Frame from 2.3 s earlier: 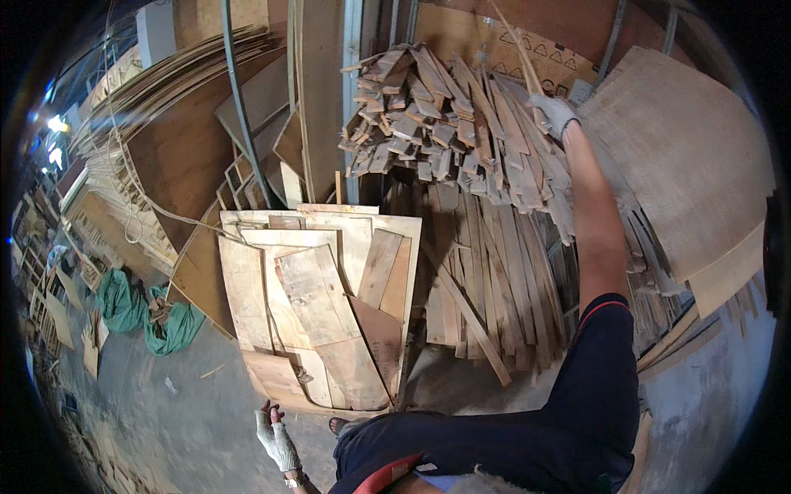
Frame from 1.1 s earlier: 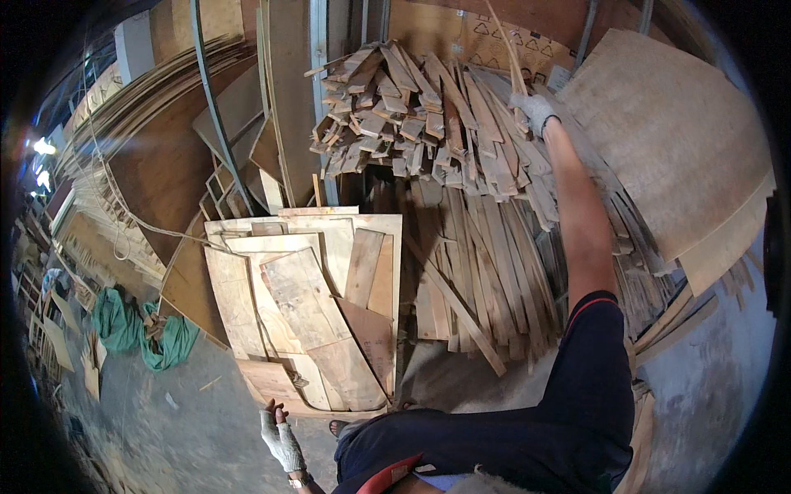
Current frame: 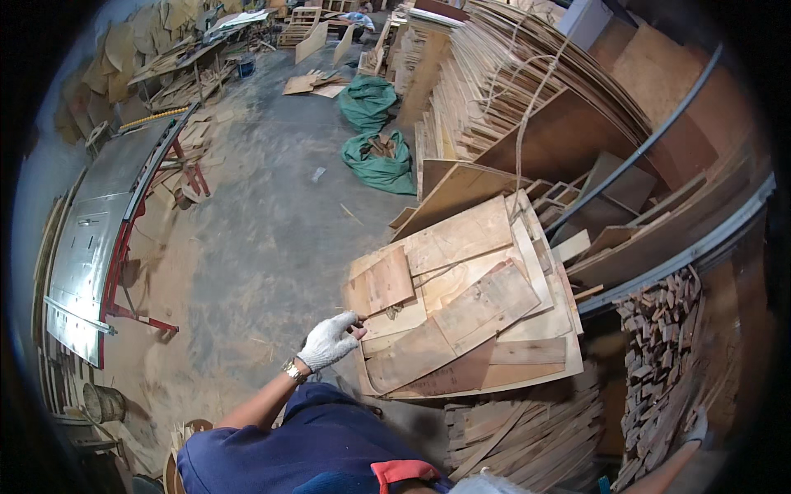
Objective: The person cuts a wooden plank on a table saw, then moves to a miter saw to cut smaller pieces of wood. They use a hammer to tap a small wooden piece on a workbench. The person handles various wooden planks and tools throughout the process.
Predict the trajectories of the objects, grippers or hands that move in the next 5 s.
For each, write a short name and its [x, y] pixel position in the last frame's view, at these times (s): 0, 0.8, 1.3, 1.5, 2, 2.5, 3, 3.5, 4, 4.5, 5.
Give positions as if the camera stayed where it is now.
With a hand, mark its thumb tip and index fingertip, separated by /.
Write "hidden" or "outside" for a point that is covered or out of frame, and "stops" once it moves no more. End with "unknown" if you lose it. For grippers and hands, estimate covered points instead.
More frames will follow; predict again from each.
short pale wooden strip: hidden [409, 143] [239, 179] [220, 161] [211, 137] [221, 115] [255, 67] [239, 63] [235, 45] [231, 39] [220, 41]
long tan wooden strip: hidden [472, 120] [269, 164] [296, 142] [335, 114] [328, 135] [317, 105] [310, 84] [299, 77] [275, 44] [257, 21]
long brownish wooden strip: hidden [457, 126] [263, 152] [282, 140] [315, 119] [315, 139] [308, 108] [303, 86] [292, 81] [268, 48] [250, 23]
left hand: [364, 333]/[362, 320] [265, 234]/[274, 224] [246, 210]/[252, 210] [228, 180]/[235, 182] [211, 166]/[213, 171] [218, 135]/[221, 141] [241, 84]/[242, 91] [233, 74]/[236, 79] [229, 56]/[230, 60] [227, 48]/[228, 51] [223, 46]/[224, 50]
right hand: [701, 403]/[697, 408] [352, 273]/[381, 266] [251, 240]/[260, 219] [277, 200]/[284, 185] [340, 163]/[352, 152] [327, 159]/[336, 158] [309, 143]/[315, 146] [307, 89]/[312, 91] [290, 81]/[296, 85] [279, 74]/[285, 76] [260, 29]/[262, 27]

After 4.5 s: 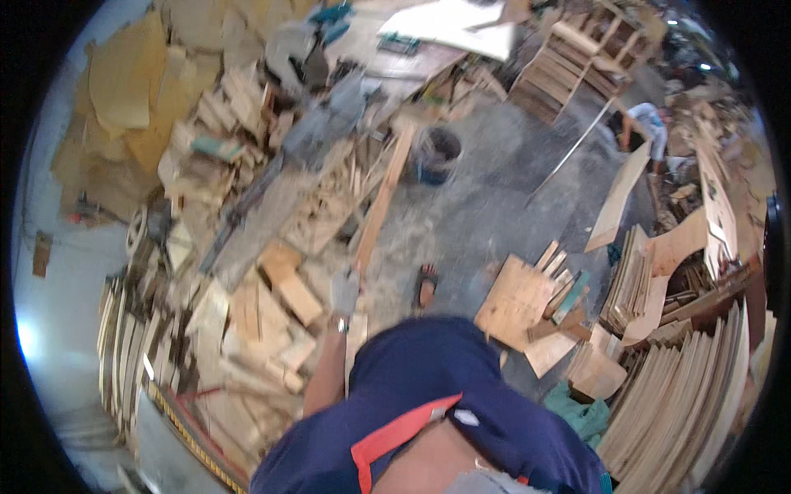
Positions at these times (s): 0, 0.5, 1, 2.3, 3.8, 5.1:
short pale wooden strip: [383, 204] [347, 162] [322, 121] [287, 142] [288, 150] [304, 206]
long tan wooden strip: [509, 236] [493, 95] hidden hidden [364, 37] [364, 37]
long brownish wooden strip: [490, 229] [472, 91] hidden hidden [356, 51] [356, 51]
miter saw with teal handle: [297, 52] [297, 52] [297, 52] [299, 55] [333, 93] [298, 45]
left hand: [358, 272]/[361, 284] [348, 238]/[353, 253] [321, 182]/[317, 195] [306, 155]/[285, 154] [295, 167]/[283, 162] [312, 242]/[306, 251]
right hand: [473, 366]/[481, 369] [488, 151]/[498, 144] outside [334, 27]/[337, 25] [388, 107]/[386, 96] [352, 121]/[357, 119]

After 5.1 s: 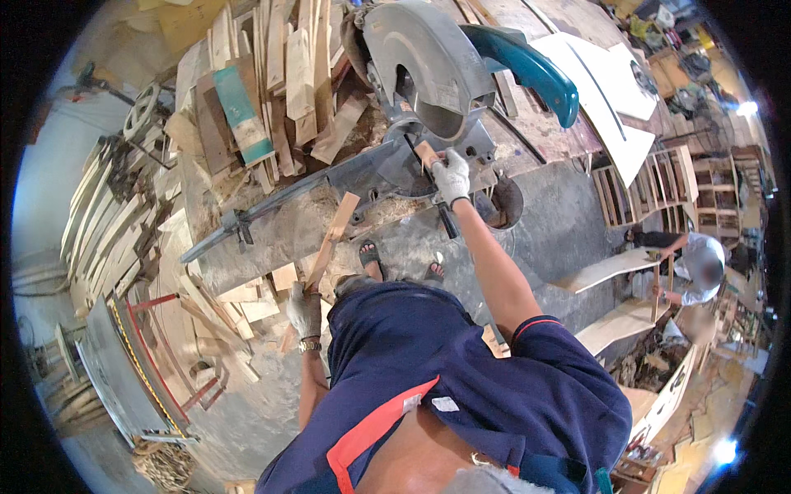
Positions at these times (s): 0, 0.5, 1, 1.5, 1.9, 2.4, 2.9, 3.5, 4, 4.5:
short pale wooden strip: [323, 257] [337, 236] [505, 220] [554, 135] [537, 137] [536, 126] stops
long tan wooden strip: [510, 45] [510, 45] [510, 45] [510, 45] [510, 45] [508, 43] [535, 80] [529, 149] [465, 147] [371, 156]
left hand: [315, 283]/[306, 287] [316, 271]/[307, 270] [461, 245]/[452, 241] [554, 178]/[548, 166] [441, 227]/[438, 223] [411, 298]/[403, 294] [442, 243]/[431, 238] [514, 173]/[510, 183] [411, 197]/[397, 200] [303, 190]/[299, 186]
right hand: [431, 158]/[438, 156] [418, 169]/[428, 170] [503, 213]/[509, 210] [539, 213]/[539, 208] [541, 191]/[548, 189] [525, 94]/[532, 92] [534, 132]/[523, 135] [509, 224]/[488, 222] [522, 202]/[517, 199] [543, 53]/[532, 34]

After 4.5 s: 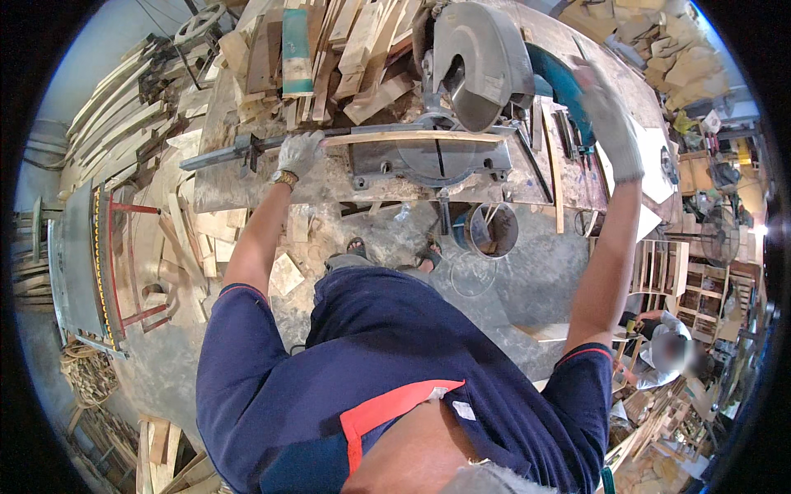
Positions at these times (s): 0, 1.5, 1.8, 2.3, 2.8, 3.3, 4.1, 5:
long tan wooden strip: [395, 136] [349, 140] [349, 139] [376, 201] [387, 197] [303, 125] [390, 172] [354, 139]
miter saw with teal handle: [482, 62] [476, 107] [475, 111] [482, 64] [482, 64] [482, 64] [482, 64] [476, 96]
left hand: [321, 144]/[318, 139] [366, 139]/[365, 122] [367, 139]/[365, 121] [351, 211]/[338, 202] [330, 237]/[317, 235] [347, 205]/[336, 203] [370, 178]/[354, 173] [346, 143]/[339, 141]
right hand: [585, 87]/[580, 71] [531, 171]/[537, 151] [523, 175]/[530, 158] [591, 78]/[591, 71] [385, 253]/[386, 244] [377, 233]/[379, 217] [583, 190]/[587, 181] [534, 153]/[537, 140]

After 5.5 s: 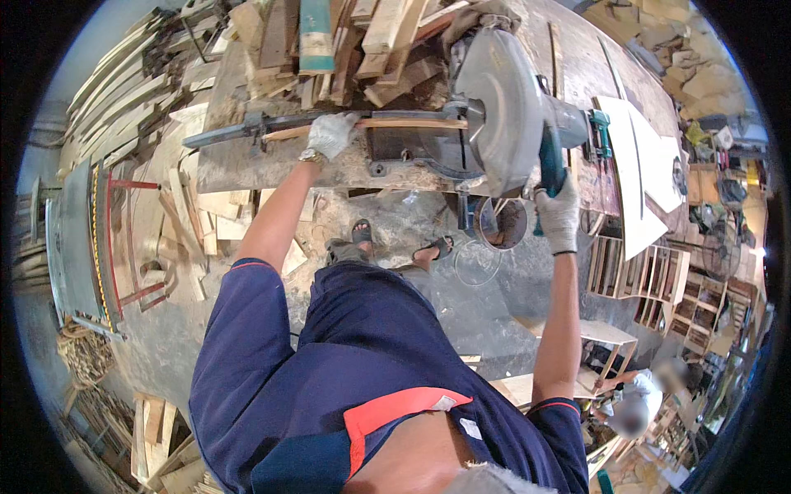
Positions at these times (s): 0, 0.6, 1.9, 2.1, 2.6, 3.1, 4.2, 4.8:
long tan wooden strip: [368, 123] [367, 121] [553, 202] [565, 193] [592, 162] [588, 174] stops
long brownish wooden strip: [556, 68] [556, 68] [556, 68] [556, 68] [556, 68] [577, 88] [523, 228] [453, 208]
miter saw with teal handle: [504, 109] [502, 114] [542, 64] stops
left hand: [362, 126]/[353, 121] [350, 130]/[343, 123] [505, 230]/[495, 230] [547, 220]/[541, 222] [447, 229]/[435, 216] [379, 284]/[367, 277] [503, 258]/[512, 240] [412, 204]/[404, 196]
right hand: [543, 187]/[551, 174] [532, 185]/[546, 170] [518, 253]/[519, 244] [508, 252]/[513, 236] [572, 201]/[579, 198] [537, 133]/[543, 130] [516, 292]/[520, 290] [556, 235]/[572, 218]

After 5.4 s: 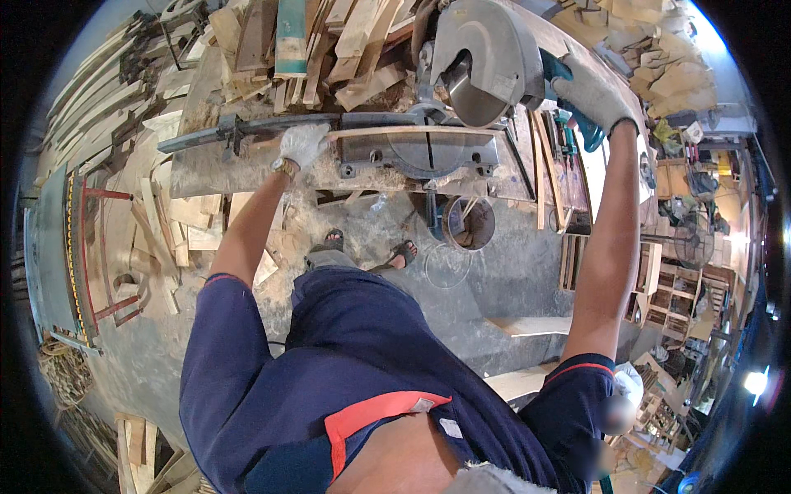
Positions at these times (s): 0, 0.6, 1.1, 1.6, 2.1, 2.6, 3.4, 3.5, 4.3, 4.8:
long brownish wooden strip: [389, 130] [337, 125] [322, 127] [352, 133] [333, 137] [349, 125] [373, 145] [377, 150] [349, 175] [426, 140]
miter saw with teal handle: [487, 59] [478, 89] [479, 88] [479, 90] [478, 92] [467, 114] [480, 86] [483, 66] [454, 43] [454, 43]
small wooden offcut: hidden hidden hidden hidden hidden hidden hidden hidden [457, 163] [483, 232]
left hand: [332, 138]/[322, 131] [315, 130]/[304, 127] [319, 132]/[307, 127] [345, 142]/[331, 120] [354, 138]/[337, 118] [348, 141]/[334, 118] [341, 166]/[323, 147] [320, 181]/[310, 178] [307, 176]/[308, 173] [372, 146]/[362, 150]
right hand: [554, 78]/[561, 69] [532, 143]/[541, 143] [537, 149]/[536, 147] [533, 147]/[534, 144] [534, 148]/[534, 145] [500, 190]/[510, 177] [535, 134]/[538, 125] [562, 107]/[553, 99] [464, 187]/[473, 170] [494, 244]/[506, 235]

